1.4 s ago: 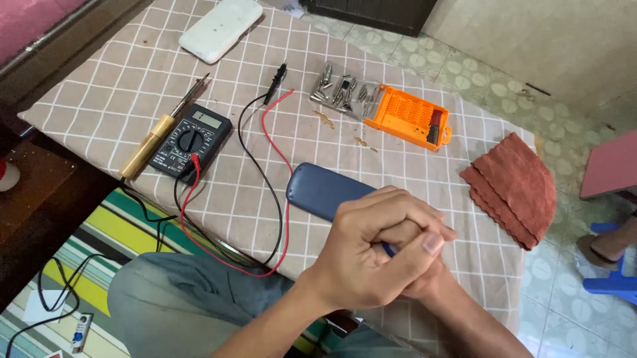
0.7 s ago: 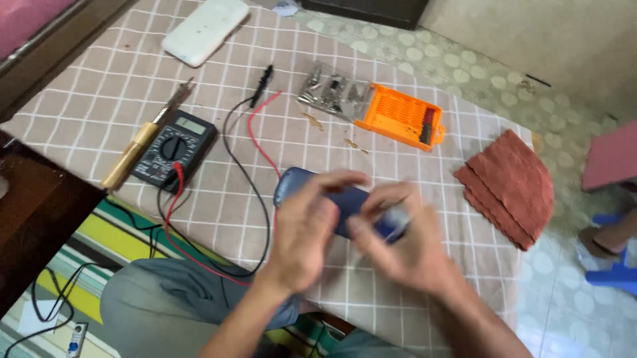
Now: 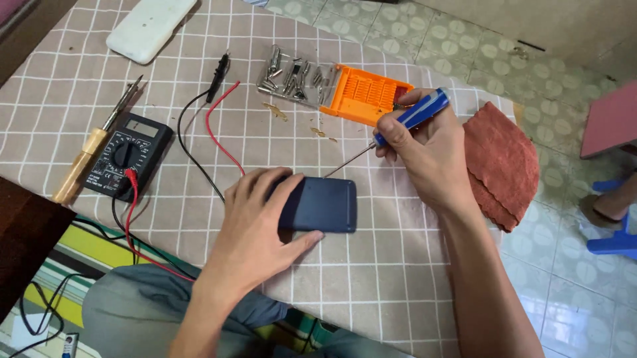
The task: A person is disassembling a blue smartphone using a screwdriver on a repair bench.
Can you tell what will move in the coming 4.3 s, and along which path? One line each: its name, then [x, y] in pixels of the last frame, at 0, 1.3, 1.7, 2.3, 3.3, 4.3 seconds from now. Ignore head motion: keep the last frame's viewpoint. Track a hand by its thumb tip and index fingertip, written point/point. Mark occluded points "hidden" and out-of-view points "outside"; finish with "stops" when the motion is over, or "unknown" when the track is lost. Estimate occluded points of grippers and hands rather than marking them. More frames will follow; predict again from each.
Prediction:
blue-handled screwdriver: [406, 120] [314, 226] [266, 262] [337, 185] [290, 231] [298, 261]
metal screwdriver shaft: [349, 160] [308, 292] [276, 329] [196, 280] [212, 274] hidden
left hand: [319, 237]/[302, 178] [311, 283]/[319, 280] [283, 315]/[292, 319] [222, 278]/[235, 296] [216, 277]/[214, 275] [281, 264]/[290, 266]
right hand: [382, 118]/[401, 105] [300, 251]/[286, 209] [243, 295]/[230, 233] [321, 198]/[341, 175] [277, 241]/[297, 220] [278, 237]/[301, 261]

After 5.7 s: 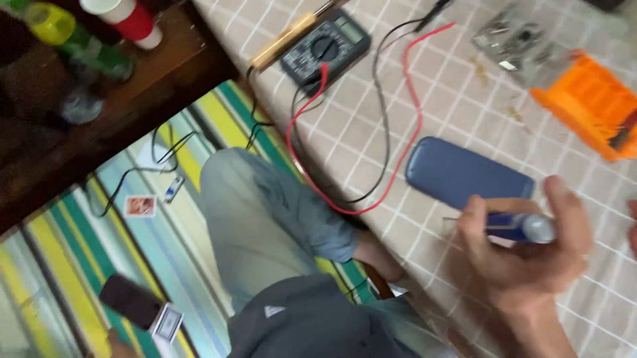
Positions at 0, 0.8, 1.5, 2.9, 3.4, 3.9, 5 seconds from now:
left hand: [139, 304]/[118, 312] [133, 310]/[130, 322] [124, 301]/[128, 322] [119, 297]/[129, 318] [112, 299]/[127, 318] [111, 302]/[126, 319] [119, 302]/[128, 318]
right hand: [477, 201]/[557, 191] [473, 203]/[523, 187] [486, 199]/[528, 179] [487, 199]/[520, 192] [488, 198]/[519, 187] [490, 196]/[526, 181] [488, 197]/[526, 177]

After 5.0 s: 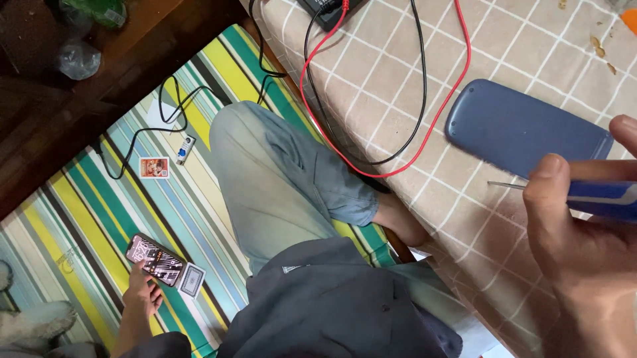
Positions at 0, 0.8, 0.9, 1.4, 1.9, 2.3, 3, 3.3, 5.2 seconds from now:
left hand: [143, 261]/[153, 275] [148, 260]/[153, 276] [147, 261]/[153, 276] [150, 259]/[153, 275] [149, 262]/[152, 275] [149, 261]/[153, 275] [149, 261]/[153, 275] [150, 260]/[153, 276] [130, 270]/[148, 275]
right hand: [555, 155]/[615, 128] [552, 159]/[581, 156] [551, 160]/[575, 164] [554, 163]/[568, 160] unknown

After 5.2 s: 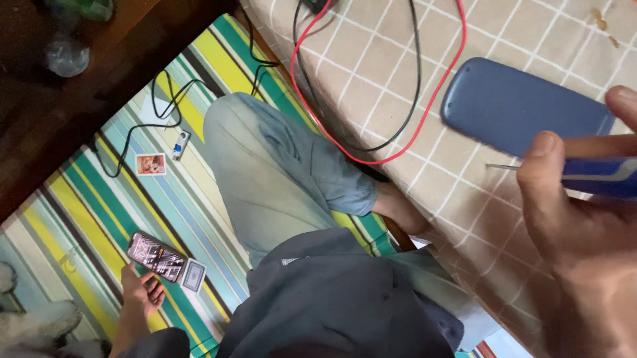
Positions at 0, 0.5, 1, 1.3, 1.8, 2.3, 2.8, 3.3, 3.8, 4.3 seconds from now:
metal screwdriver shaft: hidden outside [598, 132] [588, 130] [583, 134] [602, 142] [625, 152] outside hidden hidden
left hand: [129, 267]/[148, 272] [273, 147]/[251, 123] [529, 142]/[547, 102] [523, 144]/[538, 106] [532, 123]/[559, 96] outside outside outside outside outside

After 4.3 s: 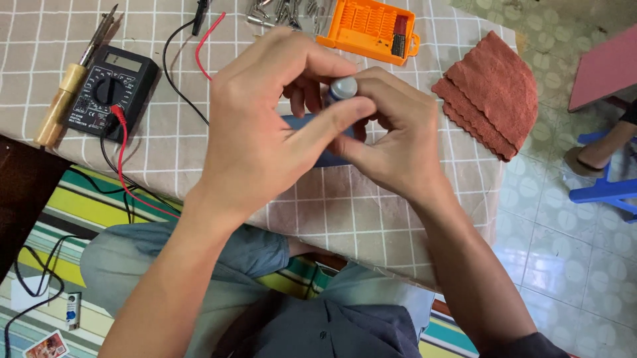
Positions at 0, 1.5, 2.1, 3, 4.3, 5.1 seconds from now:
blue-handled screwdriver: [338, 96] [343, 103] [342, 91] [414, 50] [529, 20] [376, 65]
metal screwdriver shaft: hidden [323, 145] [323, 138] [370, 106] [456, 64] [330, 105]
left hand: [369, 95]/[347, 82] [302, 102]/[321, 89] [305, 154]/[317, 151] [308, 148]/[311, 164] [382, 29]/[382, 41] [296, 123]/[310, 117]
right hand: [334, 121]/[347, 116] [315, 134]/[338, 62] [338, 108]/[329, 68] [408, 62]/[413, 22] [529, 22]/outside [358, 78]/[389, 54]

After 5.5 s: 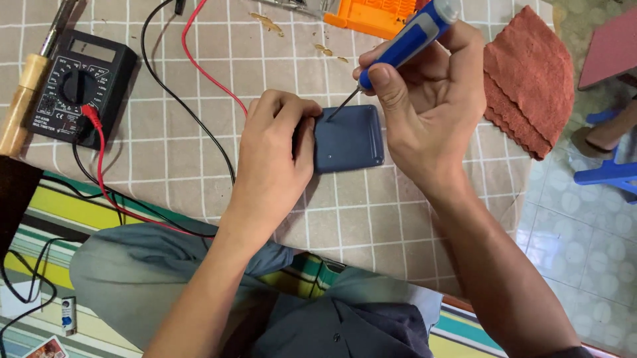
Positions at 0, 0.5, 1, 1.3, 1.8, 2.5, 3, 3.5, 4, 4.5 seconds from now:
blue-handled screwdriver: [398, 53] [387, 43] [358, 49] [363, 47] [347, 61] [351, 43] [364, 48] [353, 53] [352, 49] [360, 47]
left hand: [305, 118]/[319, 113] [306, 117]/[320, 112] [330, 81]/[347, 68] [339, 97]/[349, 89] [345, 93]/[359, 73] [350, 91]/[357, 87] [341, 92]/[346, 74] [341, 96]/[337, 74] [347, 93]/[336, 76] [346, 96]/[341, 71]
right hand: [377, 68]/[416, 34] [365, 62]/[402, 26] [343, 79]/outside [343, 77]/[389, 19] [353, 25]/[361, 29] [328, 56]/outside [340, 60]/[364, 4] [325, 83]/outside [342, 61]/outside [342, 57]/outside

